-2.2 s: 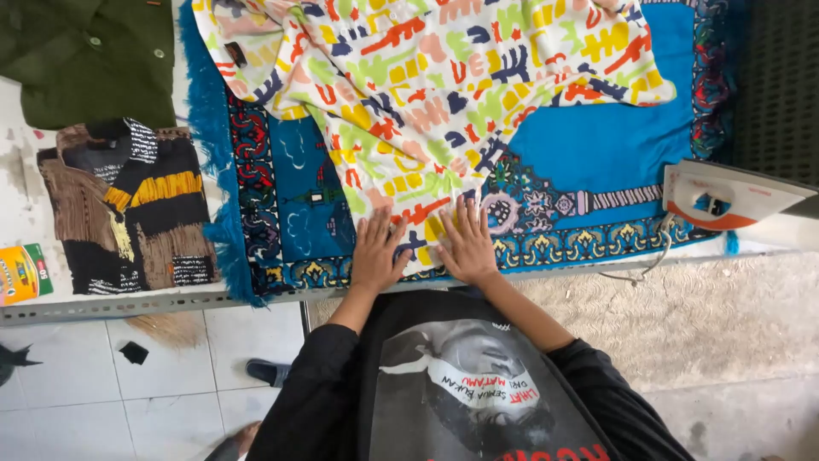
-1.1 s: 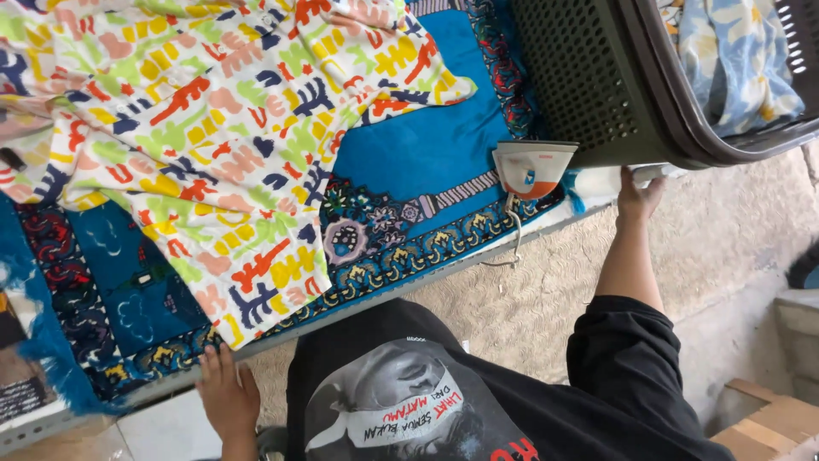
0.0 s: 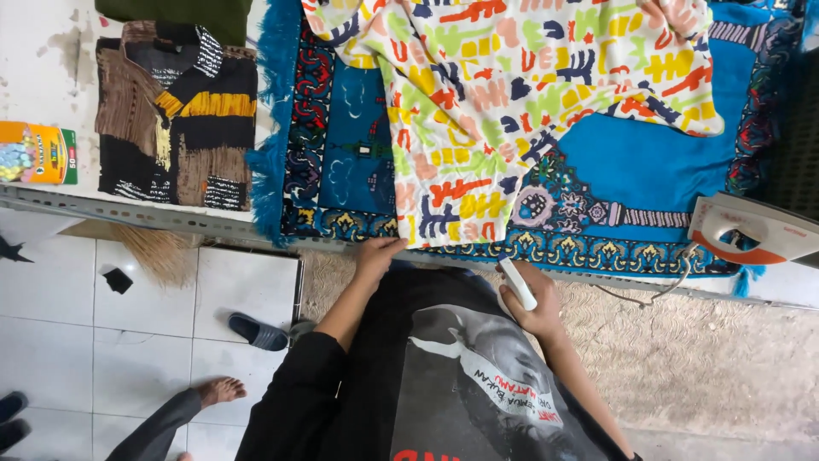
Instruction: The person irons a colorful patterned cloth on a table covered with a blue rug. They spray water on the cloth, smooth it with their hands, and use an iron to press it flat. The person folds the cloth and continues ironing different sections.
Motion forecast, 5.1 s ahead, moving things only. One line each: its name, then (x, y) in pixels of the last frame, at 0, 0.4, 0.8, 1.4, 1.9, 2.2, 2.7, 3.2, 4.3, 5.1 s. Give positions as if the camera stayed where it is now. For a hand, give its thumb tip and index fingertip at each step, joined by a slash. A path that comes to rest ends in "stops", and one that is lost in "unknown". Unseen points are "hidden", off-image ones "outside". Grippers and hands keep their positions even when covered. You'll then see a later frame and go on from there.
colorful patterned shirt: (493, 77) (490, 66) (494, 67) (488, 76) (489, 76) (491, 81) (495, 78) (493, 74) (485, 75) (512, 76)
white spray bottle: (517, 287) (482, 280) (476, 275) (498, 314) (506, 311) (492, 304) (486, 308) (523, 312) (804, 294) (811, 295)
right hand: (499, 286)/(499, 274) (481, 273)/(478, 265) (470, 269)/(470, 260) (491, 313)/(493, 300) (494, 304)/(499, 292) (475, 302)/(482, 290) (474, 304)/(480, 297) (510, 308)/(514, 301) outside (700, 232)/(758, 248)

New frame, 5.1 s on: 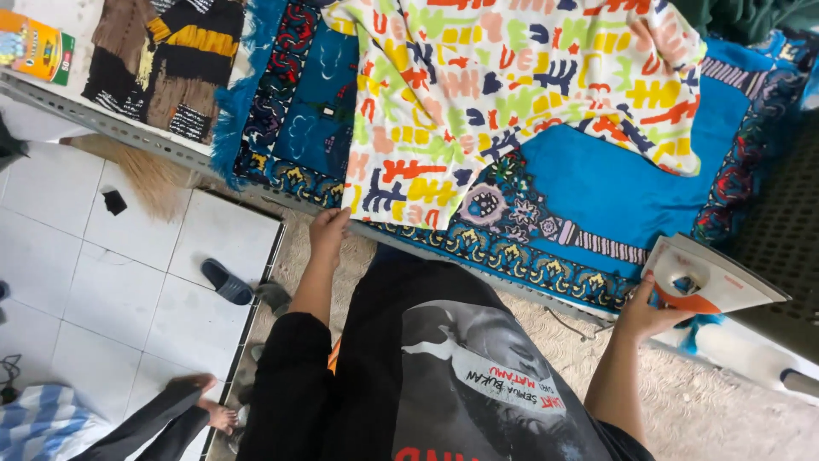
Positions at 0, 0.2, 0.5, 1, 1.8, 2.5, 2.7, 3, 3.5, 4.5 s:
colorful patterned shirt: (493, 70) (495, 69) (482, 55) (464, 46) (461, 46) (454, 46) (454, 50) (454, 53) (464, 53) (467, 47)
white and orange iron: (701, 280) (717, 272) (569, 238) (394, 158) (393, 147) (416, 191) (407, 160) (440, 213) (399, 211) (394, 171)
right hand: (653, 272)/(708, 301) (684, 279)/(706, 287) (580, 250)/(587, 246) (393, 158)/(411, 153) (395, 152)/(408, 136) (431, 201)/(436, 181) (416, 170)/(417, 148) (458, 225)/(455, 208) (422, 221)/(416, 202) (402, 180)/(408, 158)

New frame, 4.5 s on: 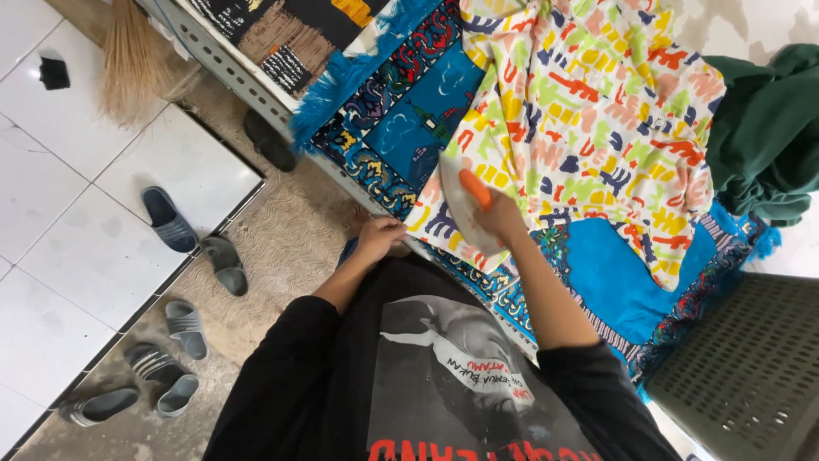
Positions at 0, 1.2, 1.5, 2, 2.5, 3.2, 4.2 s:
colorful patterned shirt: (582, 128) (563, 160) (552, 166) (539, 149) (534, 150) (533, 151) (535, 141)
white and orange iron: (468, 200) (496, 256) (495, 252) (483, 256) (479, 247) (473, 263) (486, 255)
left hand: (409, 228)/(403, 223) (455, 225)/(464, 186) (438, 219)/(453, 184) (437, 217)/(450, 177) stops
right hand: (475, 212)/(481, 192) (494, 267)/(505, 267) (502, 251)/(496, 266) (485, 256)/(481, 273) (482, 246)/(484, 259) (475, 259)/(477, 275) (493, 250)/(488, 267)

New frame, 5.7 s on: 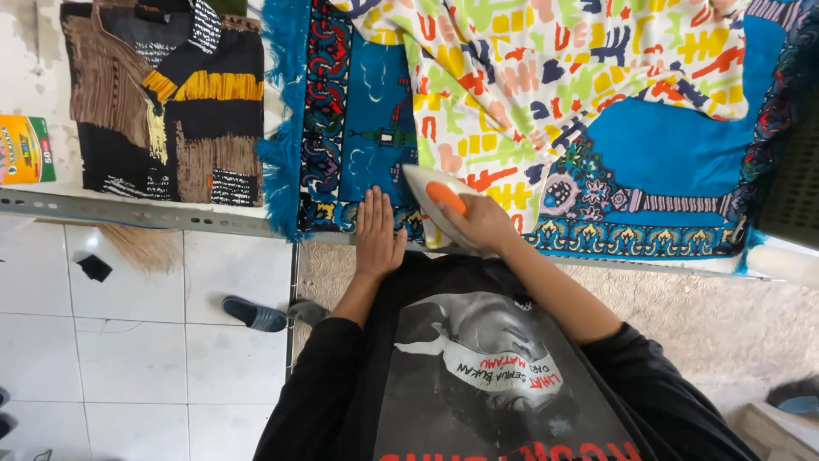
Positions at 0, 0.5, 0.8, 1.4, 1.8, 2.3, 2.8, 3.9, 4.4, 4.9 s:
colorful patterned shirt: (537, 64) (537, 64) (537, 64) (525, 56) (530, 53) (536, 72) (529, 83) (539, 102) (540, 60) (558, 35)
white and orange iron: (443, 205) (438, 219) (446, 213) (535, 273) (474, 213) (452, 178) (448, 136) (465, 260) (553, 297) (642, 259)
left hand: (406, 229)/(386, 193) (399, 228)/(391, 195) (400, 230)/(392, 196) (447, 225)/(414, 205) (429, 227)/(425, 228) (429, 236)/(420, 234) (428, 239)/(417, 239) (391, 227)/(403, 224) (433, 214)/(423, 210) (437, 220)/(422, 218)
right hand: (440, 209)/(456, 214) (430, 221)/(449, 226) (445, 222)/(463, 223) (548, 287)/(546, 300) (485, 219)/(490, 216) (460, 195)/(469, 187) (452, 150)/(465, 142) (472, 286)/(478, 276) (569, 324)/(569, 320) (658, 274)/(659, 286)

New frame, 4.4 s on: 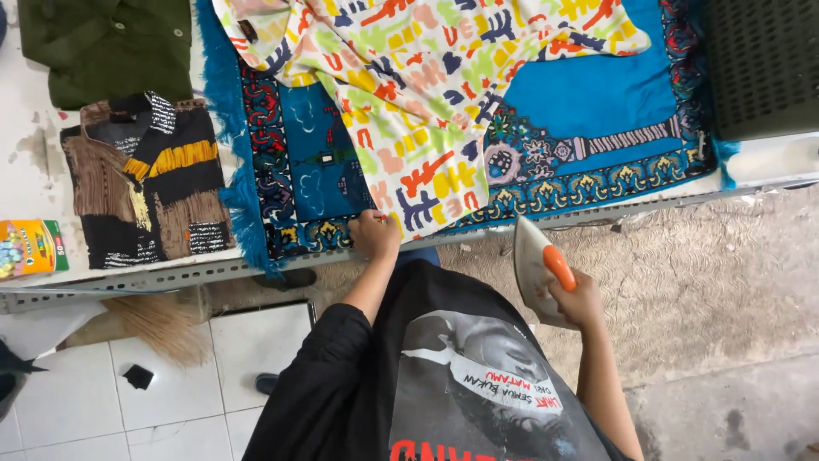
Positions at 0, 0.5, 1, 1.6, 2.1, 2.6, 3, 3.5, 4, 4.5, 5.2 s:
colorful patterned shirt: (422, 58) (425, 33) (433, 28) (449, 19) (412, 83) (401, 84) (429, 122) (461, 210) (447, 179) (423, 169) (419, 169)
white and orange iron: (544, 271) (610, 197) (686, 105) (685, 138) (695, 147) stops
left hand: (389, 218)/(380, 217) (390, 220)/(377, 221) (392, 186)/(386, 200) (389, 194)/(387, 202) (249, 318)/(247, 296) (250, 289)/(252, 285) (244, 320)/(251, 327) (300, 460)/(302, 460) (383, 378)/(374, 380) (306, 282)/(283, 284) (287, 274)/(268, 268)
right hand: (554, 284)/(555, 282) (609, 201)/(617, 214) (681, 120)/(707, 110) (642, 165)/(690, 160) (566, 147)/(588, 129) (592, 125)/(595, 120) (653, 195)/(658, 183) (663, 294)/(646, 266) (614, 297)/(627, 287) (621, 225)/(632, 230) (639, 237)/(634, 232)

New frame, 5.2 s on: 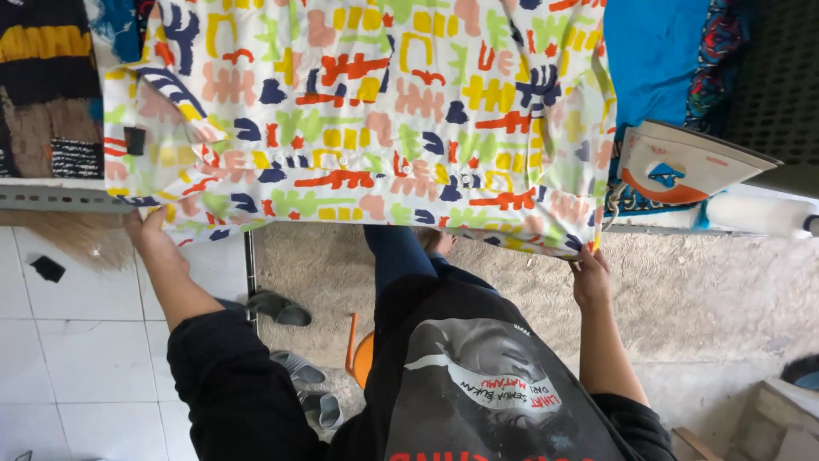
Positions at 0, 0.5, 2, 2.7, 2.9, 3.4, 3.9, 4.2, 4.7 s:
colorful patterned shirt: (365, 109) (378, 110) (347, 78) (355, 83) (357, 83) (360, 82) (361, 79) (363, 77) (370, 82)
white and orange iron: (685, 165) (685, 165) (685, 165) (685, 165) (685, 165) (685, 165) (685, 165) (693, 156) (712, 173)
left hand: (167, 209)/(144, 196) (102, 207)/(97, 207) (289, 133)/(250, 94) (294, 133)/(253, 94) (295, 134)/(253, 94) (378, 183)/(376, 149) (431, 174)/(428, 145) (545, 205)/(555, 190) (582, 203)/(584, 195)
right hand: (584, 246)/(582, 239) (584, 243)/(592, 242) (575, 165)/(578, 157) (596, 195)/(605, 198) (596, 189)/(604, 191) (588, 216)/(600, 205) (623, 196)/(651, 207) (678, 179)/(689, 189) (668, 217)/(681, 236)

